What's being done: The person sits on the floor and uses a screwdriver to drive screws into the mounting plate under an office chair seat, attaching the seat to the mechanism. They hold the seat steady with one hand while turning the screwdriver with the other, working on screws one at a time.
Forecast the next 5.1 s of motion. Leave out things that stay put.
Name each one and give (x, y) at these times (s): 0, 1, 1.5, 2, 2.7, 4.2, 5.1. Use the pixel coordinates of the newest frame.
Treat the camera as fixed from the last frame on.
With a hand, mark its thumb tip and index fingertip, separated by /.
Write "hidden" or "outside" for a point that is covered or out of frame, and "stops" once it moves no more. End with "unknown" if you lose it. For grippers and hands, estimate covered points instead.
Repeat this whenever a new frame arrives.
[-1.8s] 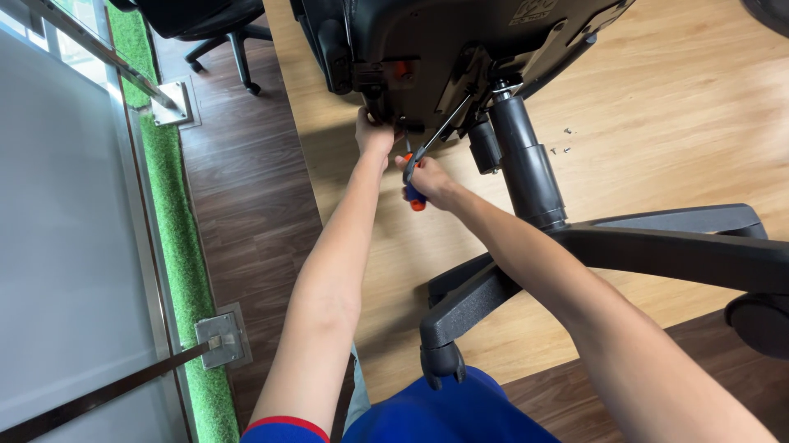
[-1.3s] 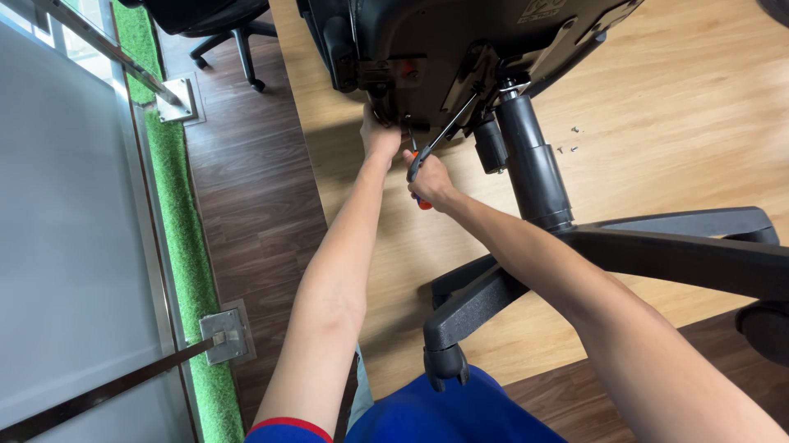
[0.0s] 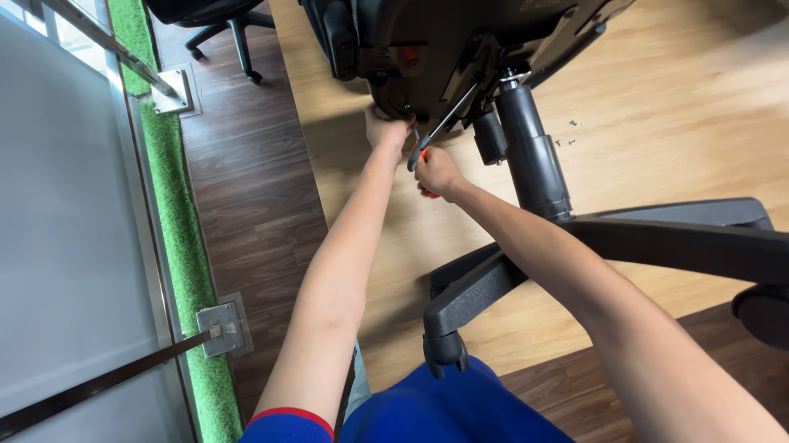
left hand: (414, 118)/(386, 96) (412, 122)/(418, 120) (413, 116)/(421, 117) (413, 119)/(417, 119) (404, 116)/(415, 109) stops

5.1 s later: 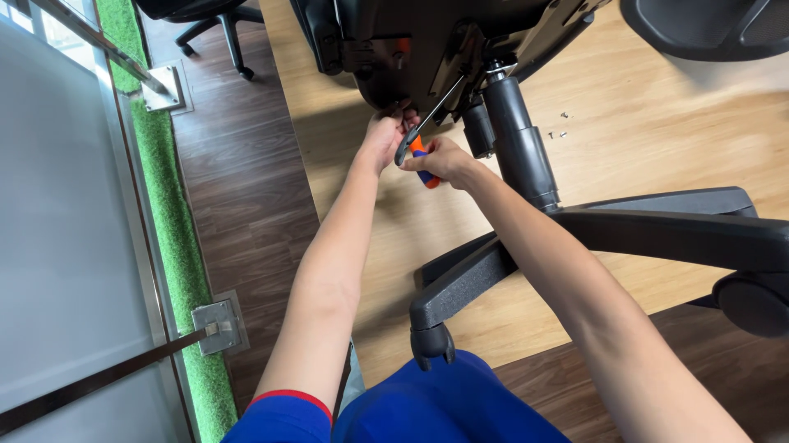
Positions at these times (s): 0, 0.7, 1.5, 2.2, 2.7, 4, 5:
right hand: (402, 164)/(420, 158) (414, 152)/(410, 167) (410, 151)/(420, 154) (424, 134)/(410, 151) (427, 137)/(415, 147) (414, 143)/(411, 152) (421, 132)/(409, 149)

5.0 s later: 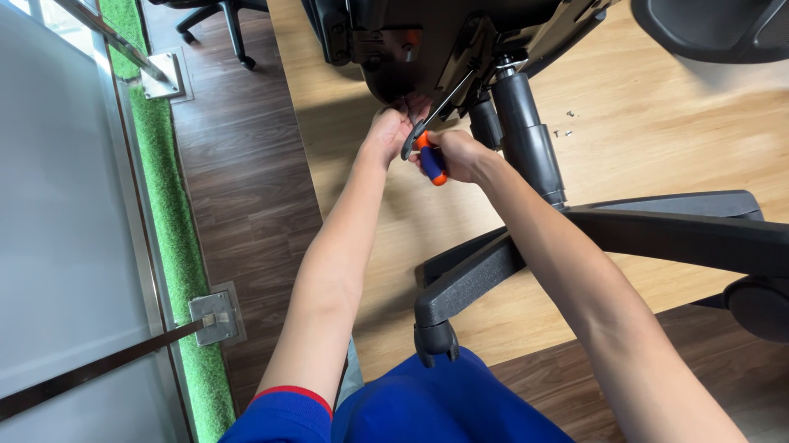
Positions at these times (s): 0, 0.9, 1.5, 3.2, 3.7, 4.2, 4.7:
orange and blue screwdriver: (429, 156) (436, 159) (437, 166) (661, 136) (603, 133) (558, 153) (517, 161)
left hand: (403, 102)/(417, 95) (396, 97)/(411, 97) (397, 104)/(408, 103) (525, 13)/(525, 20) (556, 120)/(549, 116) (513, 148)/(521, 149) (491, 172)/(500, 157)
right hand: (426, 128)/(414, 146) (428, 128)/(422, 140) (426, 135)/(424, 147) (639, 93)/(633, 101) (572, 125)/(578, 125) (537, 144)/(536, 151) (502, 155)/(506, 159)

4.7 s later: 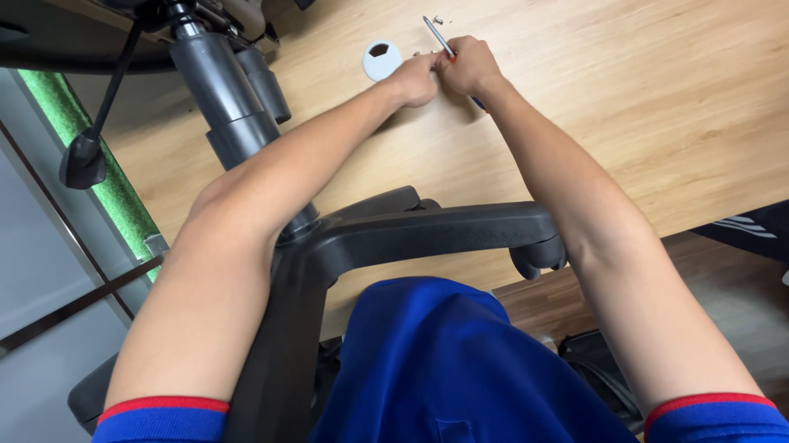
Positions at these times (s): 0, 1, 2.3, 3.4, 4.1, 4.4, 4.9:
orange and blue screwdriver: (456, 64) (421, 31) outside outside outside (332, 6) outside
left hand: (425, 82)/(443, 58) (381, 0)/outside (282, 10)/outside outside outside outside outside
right hand: (434, 58)/(443, 62) (403, 17)/(398, 2) (332, 0)/outside outside outside (328, 8)/(317, 14) outside/(351, 12)

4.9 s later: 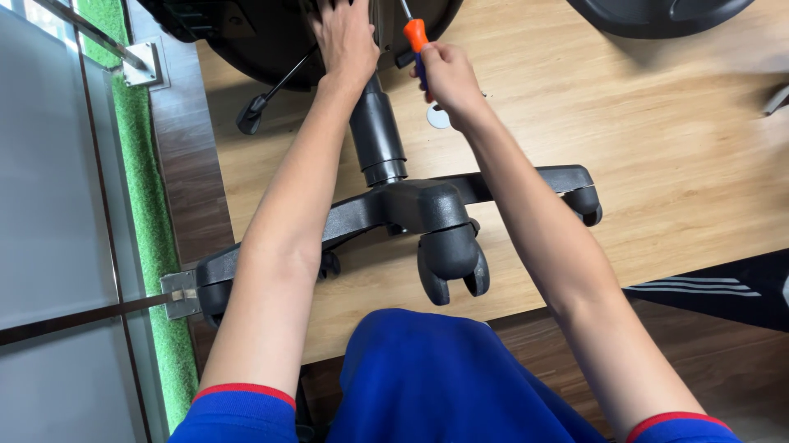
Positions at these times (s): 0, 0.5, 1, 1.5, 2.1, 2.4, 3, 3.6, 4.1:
left hand: (368, 27)/outside (370, 37)/outside (380, 33)/outside (390, 9)/outside outside stops
right hand: (429, 44)/(419, 63) (431, 42)/(422, 68) (443, 29)/(426, 65) (422, 57)/(439, 39) (424, 42)/(438, 34) (427, 51)/(430, 46) (422, 59)/(426, 45) (430, 39)/(420, 67) (425, 58)/(429, 25)

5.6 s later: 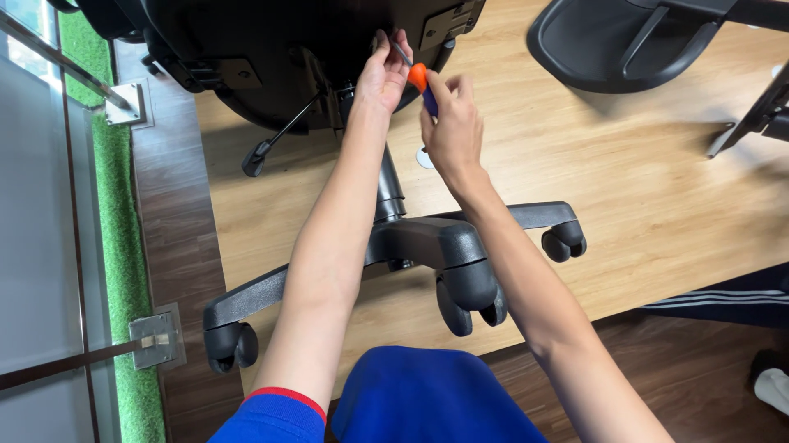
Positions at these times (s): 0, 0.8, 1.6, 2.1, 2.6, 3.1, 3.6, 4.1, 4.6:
orange and blue screwdriver: (422, 82) (419, 87) (423, 87) (425, 86) (421, 87) (417, 88) (407, 98) (420, 91) (421, 90)
right hand: (421, 103)/(429, 73) (418, 109)/(429, 82) (417, 99)/(428, 92) (423, 101)/(436, 82) (415, 103)/(430, 82) (422, 94)/(429, 86) (425, 99)/(404, 106) (415, 102)/(429, 95) (416, 101)/(430, 94)

